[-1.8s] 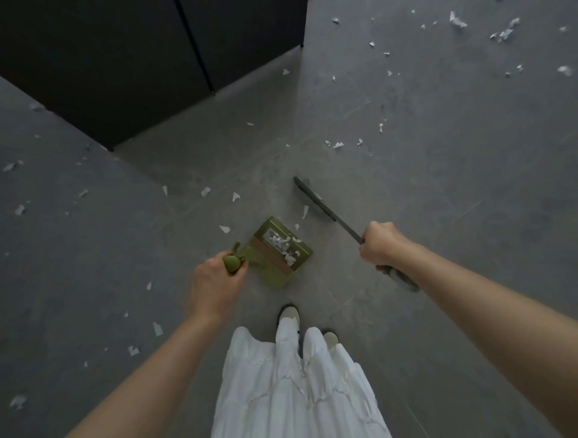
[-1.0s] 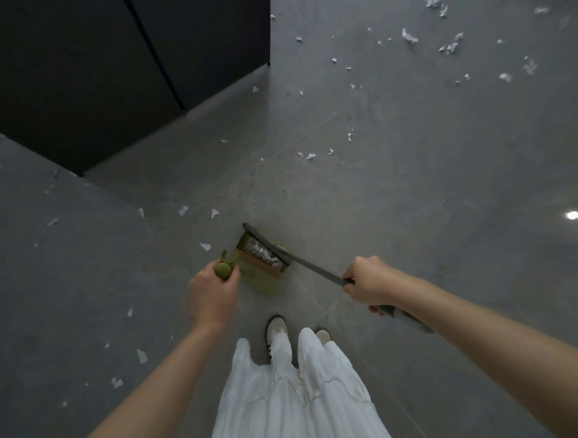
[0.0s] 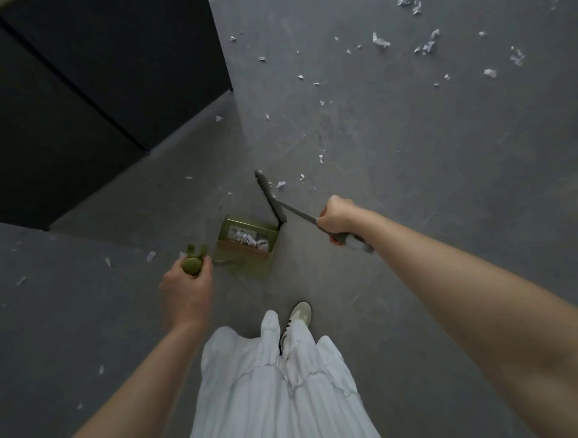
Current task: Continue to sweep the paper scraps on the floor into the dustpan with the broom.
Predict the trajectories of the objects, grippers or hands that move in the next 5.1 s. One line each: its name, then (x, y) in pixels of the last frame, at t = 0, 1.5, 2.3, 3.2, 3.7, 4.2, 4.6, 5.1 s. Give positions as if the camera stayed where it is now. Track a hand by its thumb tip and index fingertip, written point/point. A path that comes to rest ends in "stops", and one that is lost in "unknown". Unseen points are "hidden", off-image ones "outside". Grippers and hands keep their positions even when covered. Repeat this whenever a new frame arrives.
green long-handled dustpan: (245, 247) (285, 184) (325, 128) (336, 103) (338, 108) (340, 113) (339, 110) (342, 106)
gray broom: (298, 213) (315, 161) (408, 114) (402, 99) (400, 110) (408, 128) (382, 122) (402, 112)
left hand: (206, 255)/(203, 270) (250, 196)/(249, 205) (295, 131)/(290, 135) (306, 105)/(303, 108) (314, 106)/(309, 111) (318, 111)/(313, 117) (323, 107)/(319, 114) (321, 107)/(317, 112)
right hand: (324, 220)/(325, 229) (336, 171)/(336, 171) (435, 125)/(433, 134) (426, 122)/(424, 127) (455, 128)/(451, 134) (435, 148)/(433, 155) (422, 137)/(417, 143) (428, 135)/(428, 139)

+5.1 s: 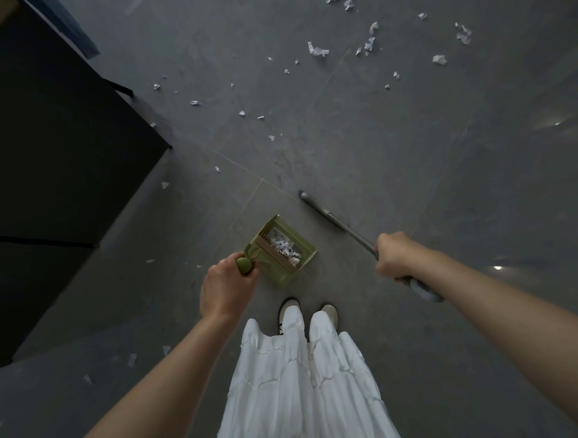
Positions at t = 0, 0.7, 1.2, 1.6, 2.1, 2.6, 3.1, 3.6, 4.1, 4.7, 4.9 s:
green long-handled dustpan: (279, 250) (286, 226) (340, 126) (399, 44) outside outside outside outside outside outside outside
gray broom: (352, 234) (360, 218) (424, 161) (469, 99) (484, 21) outside outside outside outside outside outside
white paper wad: (439, 60) (439, 60) (439, 60) (439, 60) (439, 60) (439, 60) (439, 60) (439, 60) outside stops
left hand: (254, 262)/(251, 268) (260, 229)/(259, 238) (312, 120)/(308, 138) (370, 26)/(360, 46) outside outside outside outside outside outside outside
right hand: (387, 263)/(388, 269) (416, 246)/(407, 254) (475, 182)/(482, 185) (514, 112)/(523, 113) (519, 30)/(522, 33) outside outside outside outside outside outside

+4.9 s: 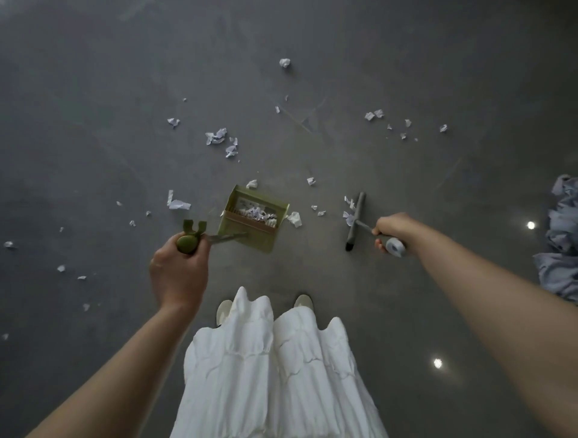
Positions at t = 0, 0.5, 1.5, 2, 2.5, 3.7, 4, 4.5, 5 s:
green long-handled dustpan: (253, 219) (249, 259) (211, 278) (217, 283) (225, 291) (230, 285) (230, 283) (257, 242) (350, 166)
gray broom: (363, 226) (333, 220) (258, 209) (289, 213) (325, 228) (275, 249) (271, 274) (329, 240) (452, 195)
white paper wad: (294, 219) (294, 219) (294, 219) (294, 219) (294, 219) (253, 253) hidden hidden hidden
left hand: (202, 235)/(200, 251) (209, 276)/(209, 294) (177, 294)/(176, 300) (187, 297)/(184, 302) (193, 302)/(190, 307) (196, 291)/(191, 304) (197, 292)/(194, 312) (232, 255)/(229, 266) (327, 173)/(320, 186)
right hand: (376, 232)/(377, 233) (362, 235)/(365, 243) (304, 214)/(301, 212) (357, 216)/(349, 211) (353, 242)/(358, 246) (316, 276)/(313, 269) (315, 304)/(314, 302) (381, 270)/(384, 281) (485, 218)/(486, 229)

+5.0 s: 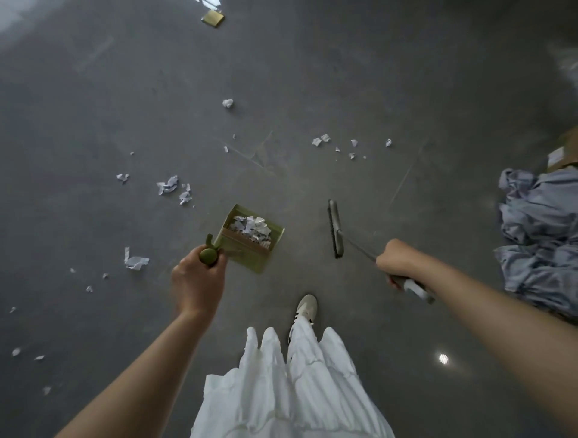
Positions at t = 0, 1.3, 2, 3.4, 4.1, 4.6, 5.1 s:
green long-handled dustpan: (247, 238) (361, 57) (348, 49) (265, 91) (243, 77) (251, 89) (256, 100)
gray broom: (357, 246) (438, 97) (401, 61) (303, 53) (254, 26) (255, 45) (264, 52)
crumpled paper ball: (228, 103) (228, 103) (228, 103) (228, 103) (228, 103) (220, 36) (229, 62)
left hand: (223, 250)/(219, 264) (333, 62)/(331, 74) (327, 62)/(331, 72) (253, 117)/(259, 120) (244, 105)/(245, 113) (253, 112)/(254, 121) (252, 108)/(249, 125)
right hand: (389, 264)/(389, 278) (456, 103)/(452, 103) (412, 66)/(412, 65) (316, 55)/(317, 59) (264, 30)/(266, 31) (282, 51)/(283, 56) (285, 42)/(290, 41)

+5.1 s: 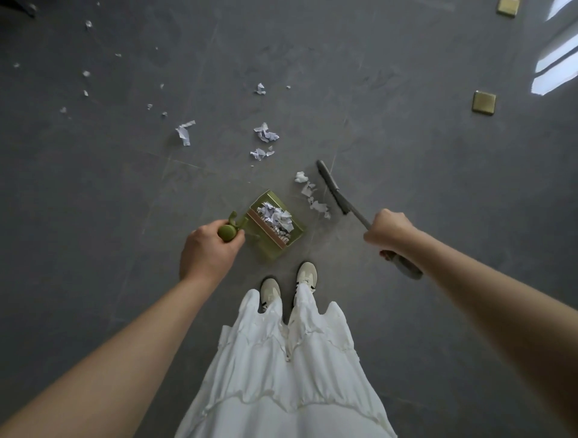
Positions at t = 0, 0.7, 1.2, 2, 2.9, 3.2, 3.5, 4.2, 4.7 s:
green long-handled dustpan: (270, 226) (264, 225) (245, 225) (238, 228) (200, 231) (152, 217) (123, 187) (177, 110) (197, 86)
gray broom: (353, 210) (306, 214) (312, 191) (302, 203) (278, 210) (257, 215) (240, 209) (271, 67) (290, 22)
crumpled paper ball: (301, 177) (257, 174) (257, 174) hidden hidden hidden hidden hidden hidden
left hand: (245, 228)/(235, 228) (241, 228)/(234, 230) (215, 230)/(208, 238) (207, 236)/(199, 244) (157, 237)/(157, 254) (113, 236)/(117, 252) (95, 206)/(97, 224) (127, 131)/(134, 159) (151, 113)/(158, 133)
right hand: (378, 232)/(378, 239) (343, 232)/(337, 237) (338, 208)/(336, 210) (336, 221)/(336, 224) (317, 226)/(319, 230) (298, 221)/(298, 231) (285, 206)/(289, 215) (303, 65)/(304, 68) (315, 23)/(319, 29)

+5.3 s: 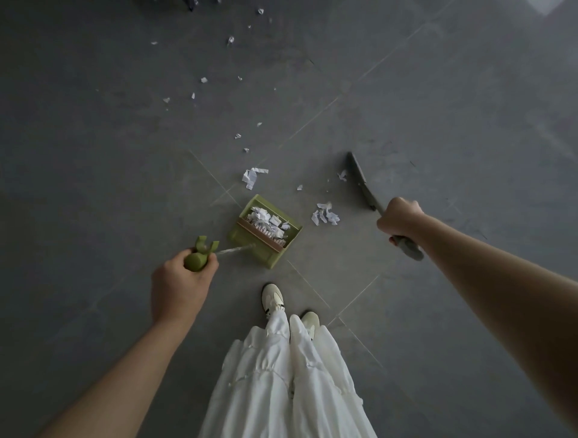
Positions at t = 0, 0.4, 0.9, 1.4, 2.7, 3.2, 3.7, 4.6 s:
green long-handled dustpan: (264, 232) (259, 224) (260, 231) (265, 228) (256, 230) (260, 228) (267, 208) (152, 114)
gray broom: (375, 202) (352, 210) (343, 213) (367, 227) (323, 220) (319, 236) (392, 235) (272, 170)
left hand: (212, 254)/(203, 260) (213, 239)/(203, 249) (216, 243)/(205, 255) (220, 243)/(210, 252) (218, 243)/(207, 252) (222, 240)/(213, 252) (223, 218)/(215, 233) (92, 134)/(93, 155)
right hand: (388, 219)/(391, 226) (387, 228)/(391, 230) (390, 240)/(387, 238) (394, 258)/(397, 261) (351, 248)/(351, 248) (360, 267)/(359, 270) (420, 253)/(422, 261) (279, 184)/(274, 182)

